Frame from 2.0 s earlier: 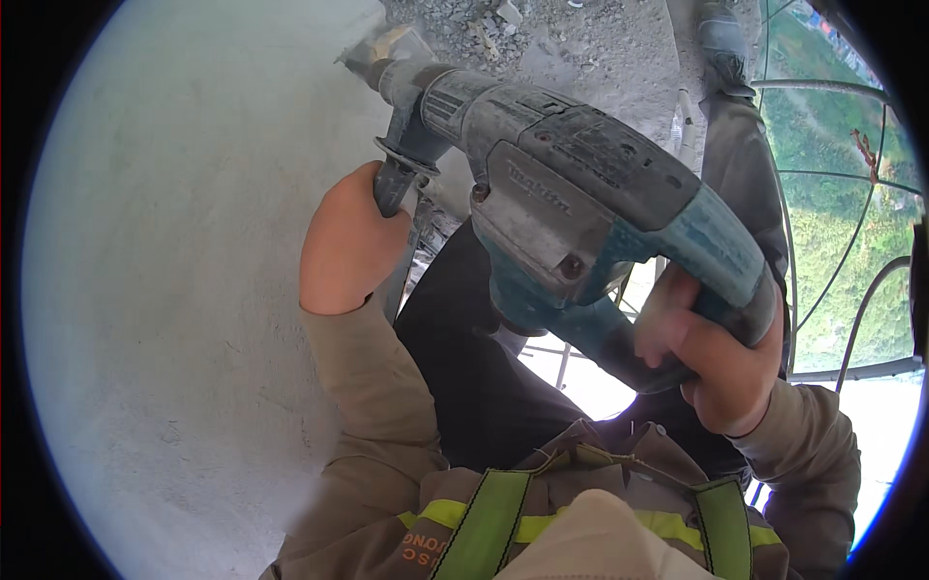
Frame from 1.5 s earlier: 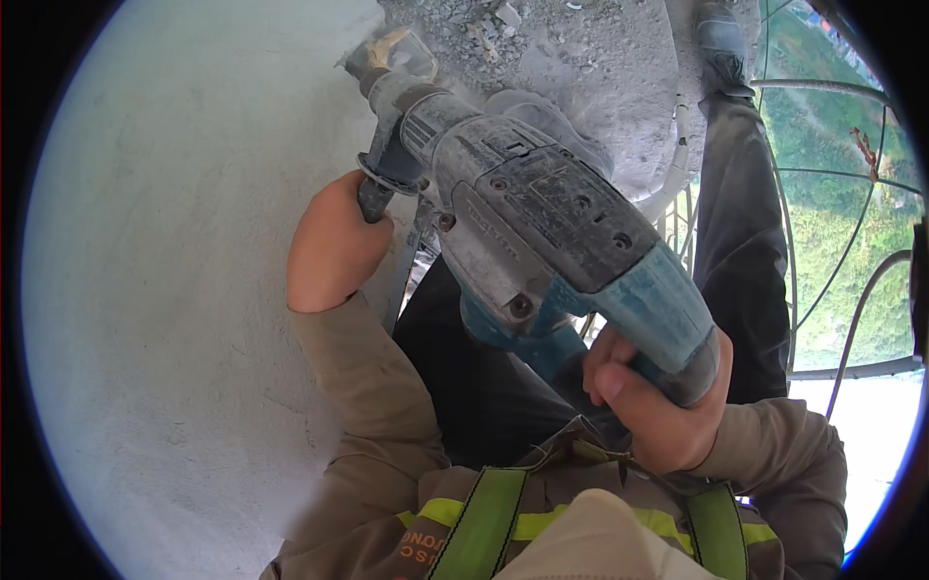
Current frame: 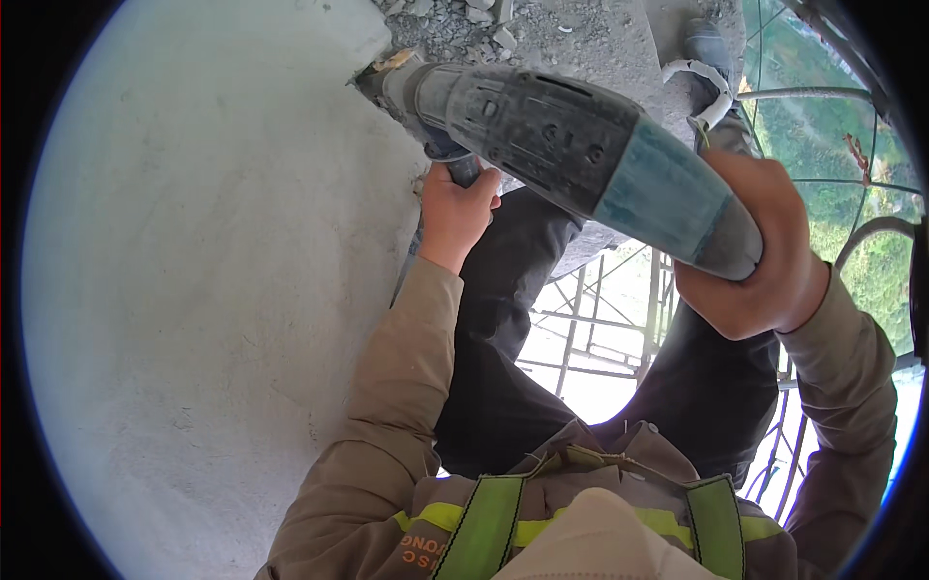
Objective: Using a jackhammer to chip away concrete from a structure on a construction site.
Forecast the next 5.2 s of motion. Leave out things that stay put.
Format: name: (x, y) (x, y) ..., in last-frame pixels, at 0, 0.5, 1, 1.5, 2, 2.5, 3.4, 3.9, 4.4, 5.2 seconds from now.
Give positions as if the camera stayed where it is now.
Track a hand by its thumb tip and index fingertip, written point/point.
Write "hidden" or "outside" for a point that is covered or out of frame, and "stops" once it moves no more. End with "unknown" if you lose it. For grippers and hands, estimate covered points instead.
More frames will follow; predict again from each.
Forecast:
teal and gray Makita jackhammer: (544, 138) (591, 23) (612, 91) (602, 132) (631, 127) (623, 99) (611, 203) (636, 204) (633, 176) (658, 180)
left hand: (491, 169)/(473, 162) (505, 130)/(480, 118) (490, 201)/(471, 168) (506, 184)/(500, 171) (554, 188)/(539, 183) (543, 156)/(529, 155) (511, 238)/(488, 218) (550, 244)/(527, 234) (545, 221)/(530, 213) (565, 234)/(551, 231)
right hand: (696, 254)/(657, 196) outside (738, 76)/(737, 98) (714, 183)/(713, 174) (707, 137)/(709, 140) (707, 96)/(710, 103) (689, 244)/(680, 229) (698, 221)/(696, 219) (698, 185)/(695, 188) (734, 185)/(729, 178)

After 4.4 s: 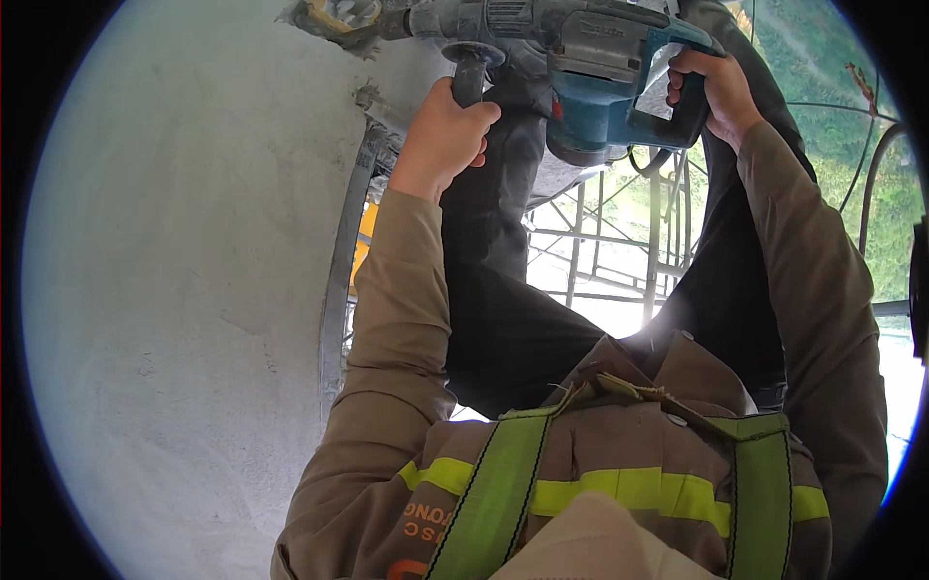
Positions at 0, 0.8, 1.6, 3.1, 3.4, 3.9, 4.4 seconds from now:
teal and gray Makita jackhammer: (595, 51) (620, 46) outside (615, 28) outside outside outside
left hand: (499, 106)/(484, 102) (522, 115)/(507, 116) (545, 32)/(533, 35) (541, 108)/(519, 104) (543, 56)/(526, 58) (544, 46)/(523, 47) (551, 58)/(532, 54)
right hand: (676, 61)/(674, 66) (713, 50)/(707, 46) unknown

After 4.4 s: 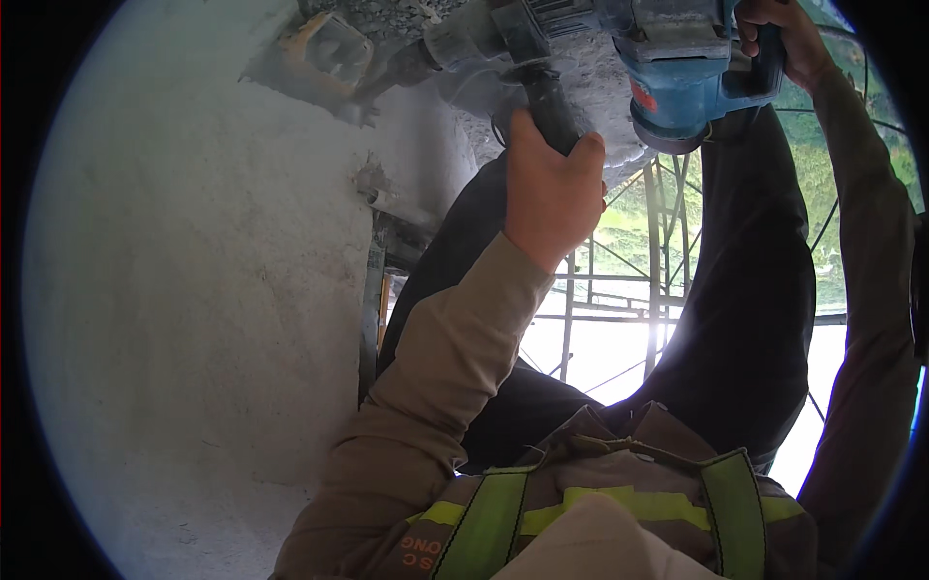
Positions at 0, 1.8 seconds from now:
teal and gray Makita jackhammer: (660, 36) (662, 60)
left hand: (597, 138)/(567, 127) (577, 139)/(558, 136)
right hand: (803, 42)/(801, 48) (809, 67)/(808, 58)

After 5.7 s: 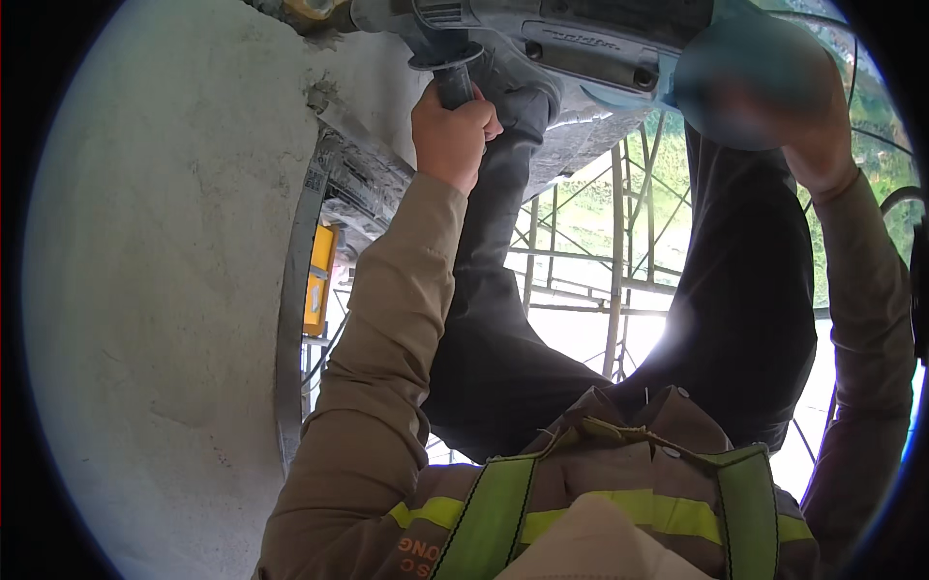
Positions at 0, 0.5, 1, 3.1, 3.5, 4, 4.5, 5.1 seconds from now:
teal and gray Makita jackhammer: (588, 41) (491, 144) (427, 137) outside outside (611, 22) (613, 37) (550, 54)
left hand: (486, 112)/(477, 99) (419, 118)/(450, 93) (450, 101)/(456, 81) (529, 35)/(510, 30) (524, 49)/(505, 45) (485, 132)/(471, 120) (477, 146)/(464, 136) (466, 96)/(467, 92)
right hand: (739, 96)/(723, 48) (576, 354)/(581, 298) (453, 359)/(452, 343) unknown

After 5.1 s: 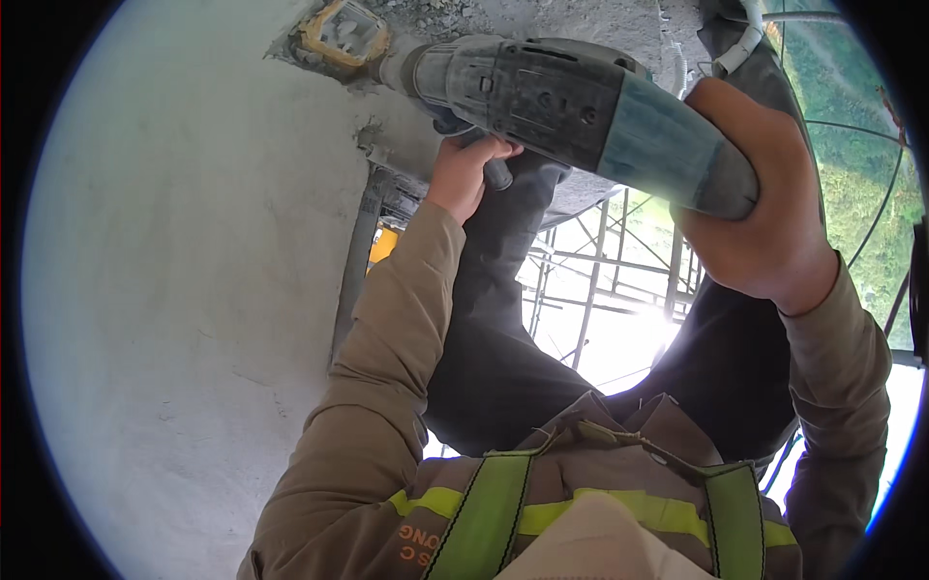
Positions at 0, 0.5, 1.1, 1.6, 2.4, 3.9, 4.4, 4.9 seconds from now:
teal and gray Makita jackhammer: (552, 101) (613, 99) (590, 74) (604, 81) (487, 181) (549, 148) (554, 122) (541, 103)
left hand: (498, 130)/(501, 124) (532, 139)/(520, 149) (519, 117)/(509, 125) (529, 122)/(521, 123) (530, 148)/(517, 123) (456, 177)/(441, 167) (444, 166)/(431, 151) (421, 142)/(408, 126)
right hand: (685, 184)/(672, 131) (767, 178)/(774, 104) (746, 130)/(734, 40) (746, 133)/(741, 63) (514, 330)/(515, 316) (652, 231)/(649, 201) (659, 190)/(652, 164) (652, 147)/(647, 130)

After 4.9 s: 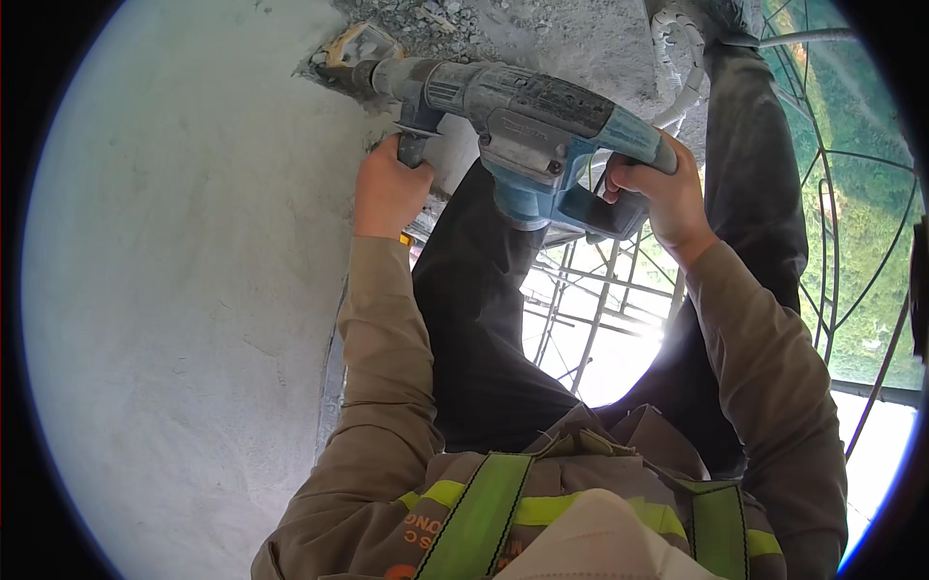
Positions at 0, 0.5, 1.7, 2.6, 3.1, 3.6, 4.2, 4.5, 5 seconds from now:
teal and gray Makita jackhammer: (525, 130) (550, 153) (559, 179) (503, 147) (490, 117) (640, 88) outside outside outside
left hand: (422, 159)/(413, 144) (446, 184)/(438, 165) (429, 195)/(425, 171) (385, 173)/(383, 154) (372, 156)/(363, 133) (413, 94)/(409, 68) (340, 2)/outside (325, 225)/(317, 209) (364, 483)/(358, 490)
right hand: (620, 173)/(618, 158) (645, 202)/(637, 182) (634, 239)/(632, 218) (602, 212)/(596, 203) (612, 147)/(609, 145) (713, 256)/(716, 198) (772, 254)/(763, 207) (797, 243)/(793, 195) unknown

